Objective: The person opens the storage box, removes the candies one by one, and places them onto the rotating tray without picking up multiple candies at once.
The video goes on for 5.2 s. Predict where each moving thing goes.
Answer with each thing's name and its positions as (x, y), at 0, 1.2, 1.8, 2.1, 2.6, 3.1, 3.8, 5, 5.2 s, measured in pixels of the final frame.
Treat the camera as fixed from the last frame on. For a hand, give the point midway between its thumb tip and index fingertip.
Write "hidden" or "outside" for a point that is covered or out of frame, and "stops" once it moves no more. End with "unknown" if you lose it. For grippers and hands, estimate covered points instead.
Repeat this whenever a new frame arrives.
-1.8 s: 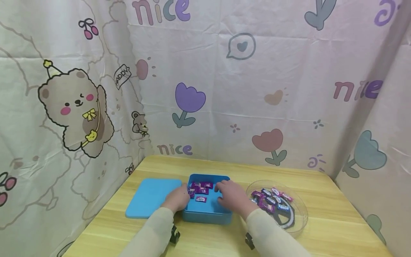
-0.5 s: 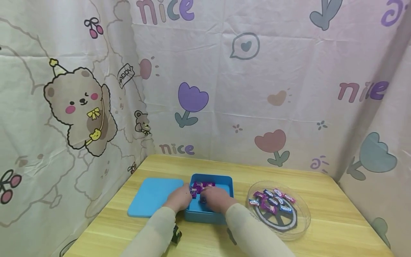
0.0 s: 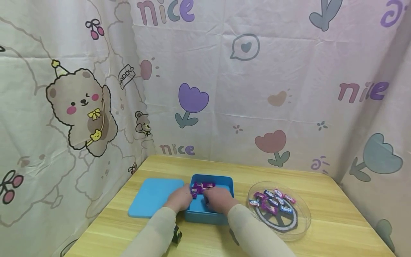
purple candy with white label: (207, 200) (252, 201) (254, 208) (254, 210) hidden hidden (256, 212) stops
purple wrapped candy: (202, 191) (202, 191) (202, 191) (202, 191) (202, 191) (202, 191) (202, 191) (206, 199) (208, 199)
right hand: (201, 206) (248, 202) (251, 209) (251, 211) (245, 202) (219, 194) (196, 195) (201, 202) (202, 202)

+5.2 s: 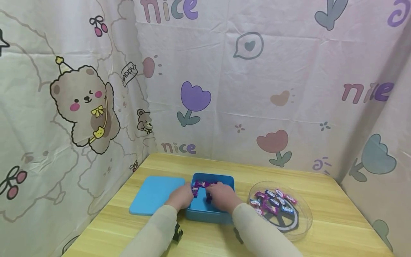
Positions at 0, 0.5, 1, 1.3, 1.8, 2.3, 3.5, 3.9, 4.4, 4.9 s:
purple wrapped candy: (209, 198) (220, 191) (252, 196) (267, 205) (269, 215) hidden (273, 217) stops
purple wrapped candy: (211, 183) (211, 183) (211, 183) (211, 183) (211, 183) (211, 183) (211, 183) (209, 185) (210, 186) (212, 194)
right hand: (204, 200) (216, 194) (247, 200) (263, 209) (266, 218) (261, 213) (208, 191) (204, 192) (203, 193) (208, 197)

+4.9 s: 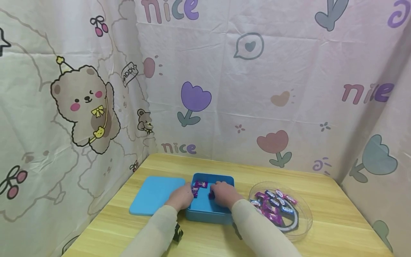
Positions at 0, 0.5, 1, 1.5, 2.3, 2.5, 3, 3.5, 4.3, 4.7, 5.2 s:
purple wrapped candy: (212, 194) (217, 192) (238, 190) (268, 200) (286, 213) (286, 214) (288, 215) stops
right hand: (208, 198) (213, 194) (231, 193) (264, 203) (285, 218) (283, 217) (262, 205) (229, 195) (190, 194) (189, 198) (193, 200)

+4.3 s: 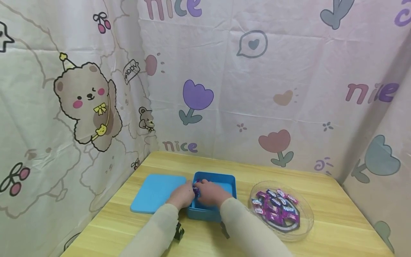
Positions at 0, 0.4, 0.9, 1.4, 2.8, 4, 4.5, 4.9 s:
purple wrapped candy: (196, 191) (196, 194) (200, 195) (205, 197) (266, 213) (268, 222) stops
right hand: (191, 193) (190, 197) (195, 198) (200, 197) (264, 218) (229, 200) (213, 207) (199, 202)

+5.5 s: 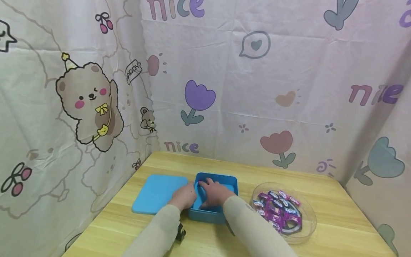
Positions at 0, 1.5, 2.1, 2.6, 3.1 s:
purple wrapped candy: (203, 185) (213, 201) (228, 199) (261, 203) (290, 219)
right hand: (194, 197) (209, 205) (224, 202) (257, 206) (287, 227)

